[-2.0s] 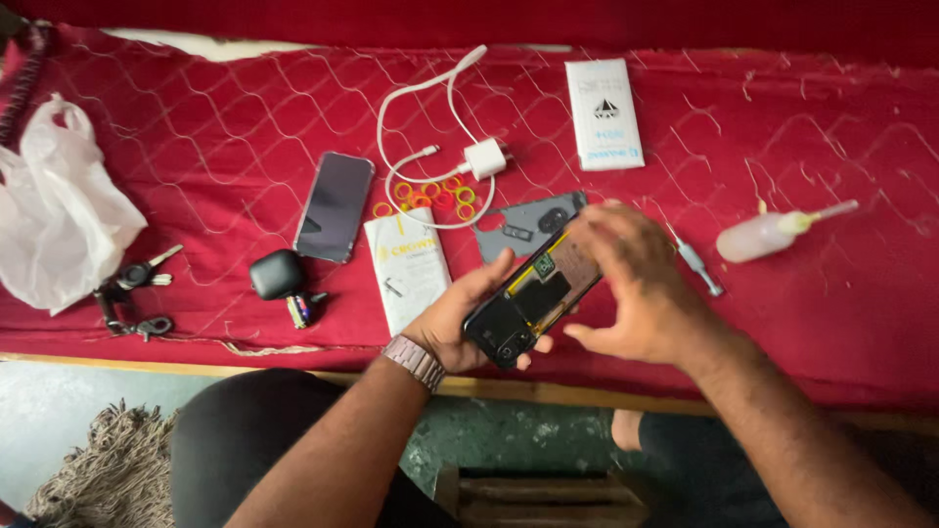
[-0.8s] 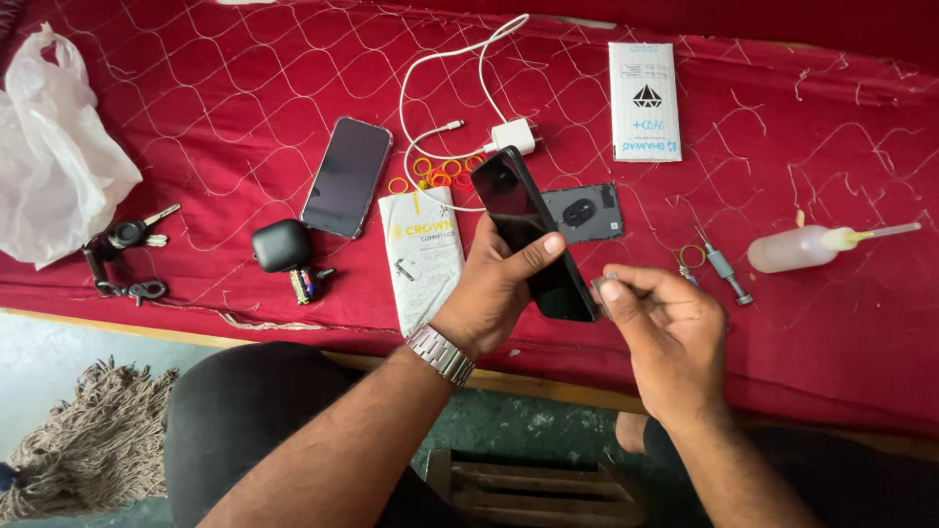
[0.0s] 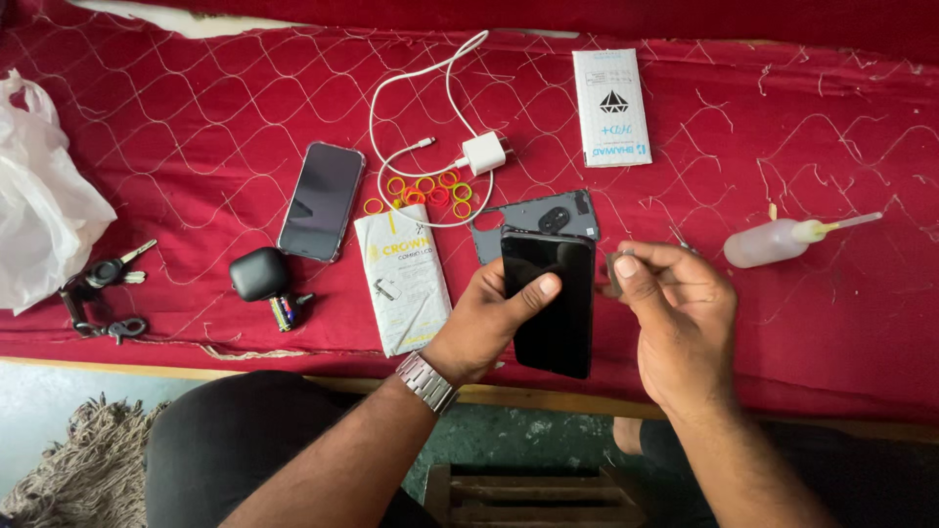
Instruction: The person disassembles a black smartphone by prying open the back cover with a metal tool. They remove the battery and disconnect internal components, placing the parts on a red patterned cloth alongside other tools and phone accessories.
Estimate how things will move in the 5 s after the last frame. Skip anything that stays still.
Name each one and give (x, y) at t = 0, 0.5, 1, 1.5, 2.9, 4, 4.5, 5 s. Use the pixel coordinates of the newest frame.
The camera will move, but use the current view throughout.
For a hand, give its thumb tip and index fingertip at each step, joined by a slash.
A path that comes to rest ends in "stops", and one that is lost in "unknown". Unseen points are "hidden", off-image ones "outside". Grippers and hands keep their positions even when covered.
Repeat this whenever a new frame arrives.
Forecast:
black smartphone: (550, 304) (553, 305) (556, 301) (553, 301) (553, 296) (532, 293) stops
small metal pry blade: (612, 273) (610, 274) (612, 275) (610, 276) (608, 276) (593, 283) (579, 293) (579, 291)
left hand: (554, 281)/(566, 272) (560, 291)/(568, 279) (560, 293)/(569, 283) (559, 294)/(569, 283) (562, 304)/(558, 298) (514, 253)/(530, 243) (518, 255)/(533, 242) (528, 263)/(537, 250)
right hand: (629, 263)/(622, 250) (627, 274)/(621, 256) (630, 273)/(622, 260) (627, 275)/(620, 263) (610, 282)/(618, 275) (600, 288)/(596, 264) (587, 292)/(579, 274) (579, 297)/(585, 280)

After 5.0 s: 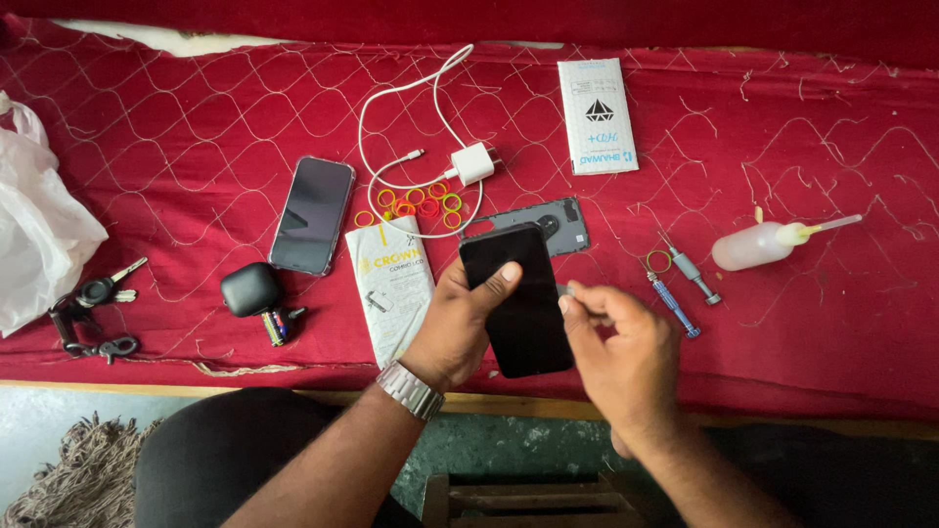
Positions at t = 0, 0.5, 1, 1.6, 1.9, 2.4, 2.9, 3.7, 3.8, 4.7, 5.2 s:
black smartphone: (516, 301) (512, 305) (520, 334) (537, 259) (524, 281) (512, 284) (510, 283) (508, 281) (507, 280) (504, 280) (489, 288)
small metal pry blade: (565, 296) (561, 302) (586, 298) (601, 263) (577, 279) (588, 280) (589, 280) (591, 284) (592, 282) (587, 291) (595, 281)
left hand: (513, 270)/(522, 256) (503, 263)/(519, 256) (536, 310)/(529, 272) (471, 239)/(472, 247) (470, 229)/(495, 255) (475, 242)/(489, 250) (475, 243)/(481, 249) (481, 252)/(462, 262) (479, 252)/(460, 263) (477, 253)/(452, 255) (474, 241)/(438, 234)
right hand: (565, 303)/(571, 285) (565, 294)/(560, 287) (597, 287)/(567, 285) (583, 300)/(587, 270) (566, 322)/(566, 286) (591, 297)/(601, 269) (589, 293)/(598, 272) (589, 291)/(601, 286) (589, 289)/(599, 285) (579, 297)/(596, 296) (594, 295)/(594, 277)

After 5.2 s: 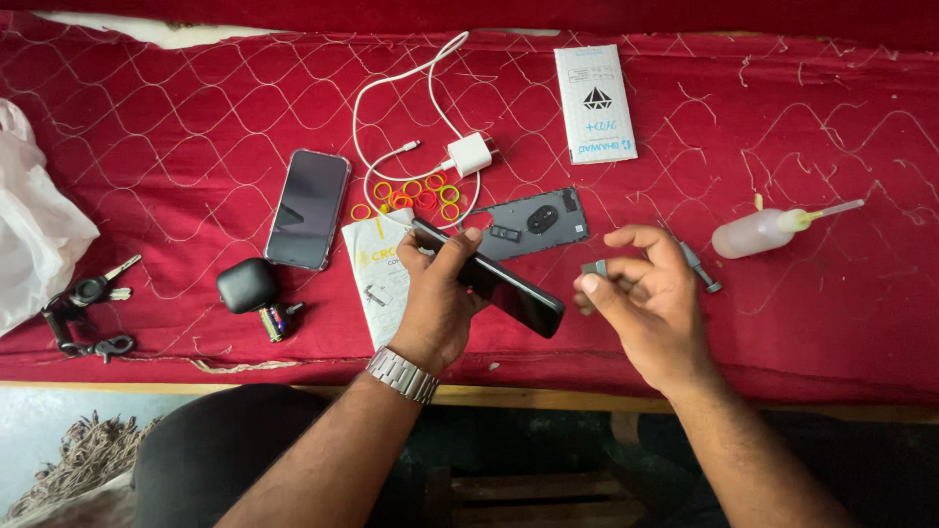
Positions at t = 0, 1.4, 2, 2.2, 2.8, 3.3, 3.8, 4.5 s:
black smartphone: (489, 279) (479, 238) (477, 238) (478, 240) (472, 236) (476, 235) stops
small metal pry blade: (594, 270) (563, 283) (562, 284) (562, 285) (560, 294) (557, 302) (557, 306) hidden
left hand: (473, 232)/(437, 225) (509, 250)/(466, 220) (506, 249)/(469, 226) (506, 252)/(468, 228) (522, 264)/(452, 212) (528, 265)/(456, 213) stops
right hand: (594, 284)/(594, 266) (569, 291)/(568, 273) (568, 292)/(568, 276) (565, 291)/(568, 277) (563, 301)/(568, 291) (556, 311)/(564, 301) (554, 309)/(562, 302) (548, 312)/(557, 305)

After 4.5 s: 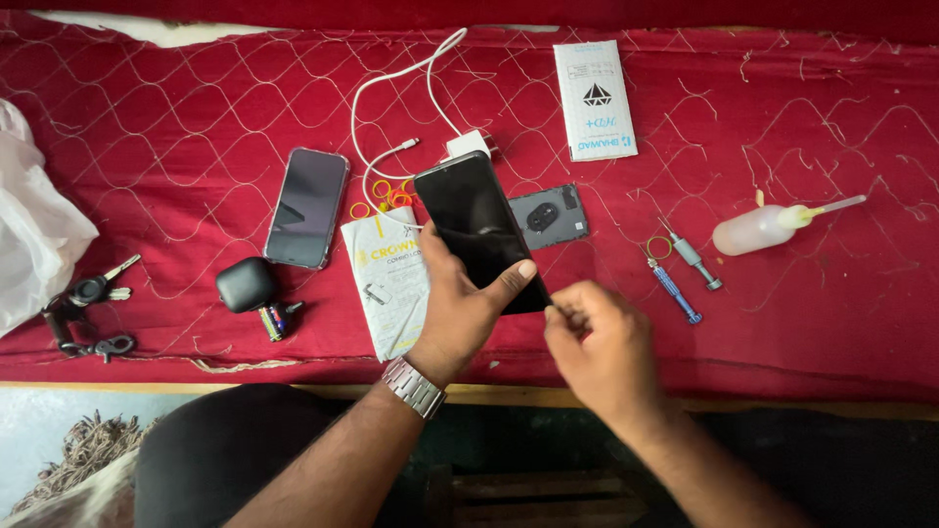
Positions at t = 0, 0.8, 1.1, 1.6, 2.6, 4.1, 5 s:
black smartphone: (480, 235) (502, 238) (501, 241) (497, 250) (503, 245) (554, 295) (559, 295)
left hand: (531, 264)/(460, 211) (524, 267)/(500, 216) (533, 277)/(495, 212) (529, 279)/(504, 235) (532, 280)/(507, 232) (572, 367)/(524, 245) (571, 372)/(521, 247)
right hand: (547, 310)/(556, 304) (560, 321)/(559, 254) (553, 330)/(556, 256) (541, 342)/(554, 275) (551, 324)/(549, 269) (581, 303)/(592, 228) (586, 298)/(600, 241)

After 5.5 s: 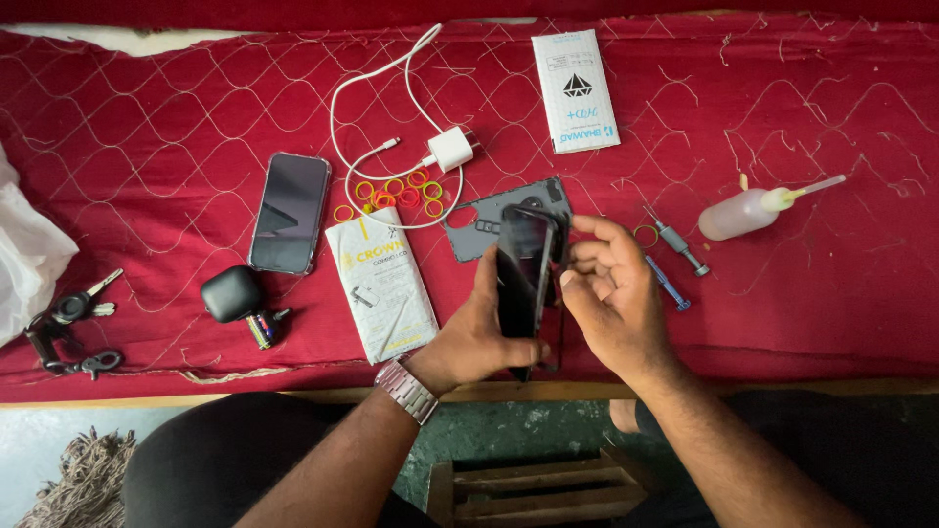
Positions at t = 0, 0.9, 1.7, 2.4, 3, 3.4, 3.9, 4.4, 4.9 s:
black smartphone: (522, 290) (514, 286) (516, 304) (528, 307) (530, 305) (532, 301) (515, 296) (495, 282) (492, 279)
black phone midframe: (555, 290) (542, 290) (548, 304) (557, 307) (556, 305) (556, 303) (555, 294) (552, 264) (550, 264)
left hand: (543, 352)/(501, 236) (546, 330)/(516, 239) (549, 351)/(553, 271) (554, 364)/(542, 261) (556, 365)/(527, 258) (558, 363)/(535, 252) (553, 339)/(538, 246) (524, 315)/(518, 239) (521, 313)/(524, 243)
right hand: (563, 277)/(573, 223) (546, 286)/(544, 242) (545, 280)/(571, 221) (545, 286)/(570, 224) (548, 289)/(573, 231) (549, 290)/(574, 231) (578, 264)/(591, 208) (600, 239)/(586, 224) (579, 265)/(589, 220)

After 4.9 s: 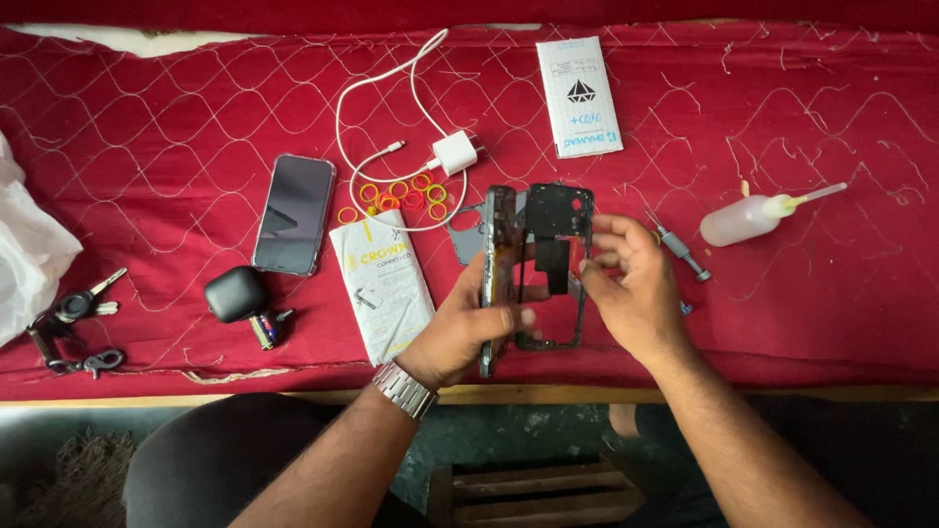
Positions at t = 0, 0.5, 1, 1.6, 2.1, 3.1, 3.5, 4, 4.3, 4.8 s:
black smartphone: (497, 282) (487, 274) (505, 271) (524, 290) (525, 292) (521, 291) (525, 297) stops
black phone midframe: (555, 267) (603, 259) (623, 263) (626, 254) stops
left hand: (526, 316)/(529, 246) (468, 245)/(518, 244) (441, 234)/(527, 240) (478, 252)/(548, 270) (485, 258)/(546, 279) (470, 242)/(544, 267) (491, 258)/(550, 288) (499, 265)/(548, 304) (488, 260)/(547, 292) (504, 264)/(550, 307)
right hand: (584, 268)/(593, 223) (628, 253)/(631, 212) (642, 237)/(654, 209) (554, 267)/(561, 260) (555, 269)/(563, 262) (549, 273)/(558, 264) (547, 274)/(552, 262) (550, 274)/(555, 267) (546, 276)/(554, 266) (542, 280)/(548, 270)

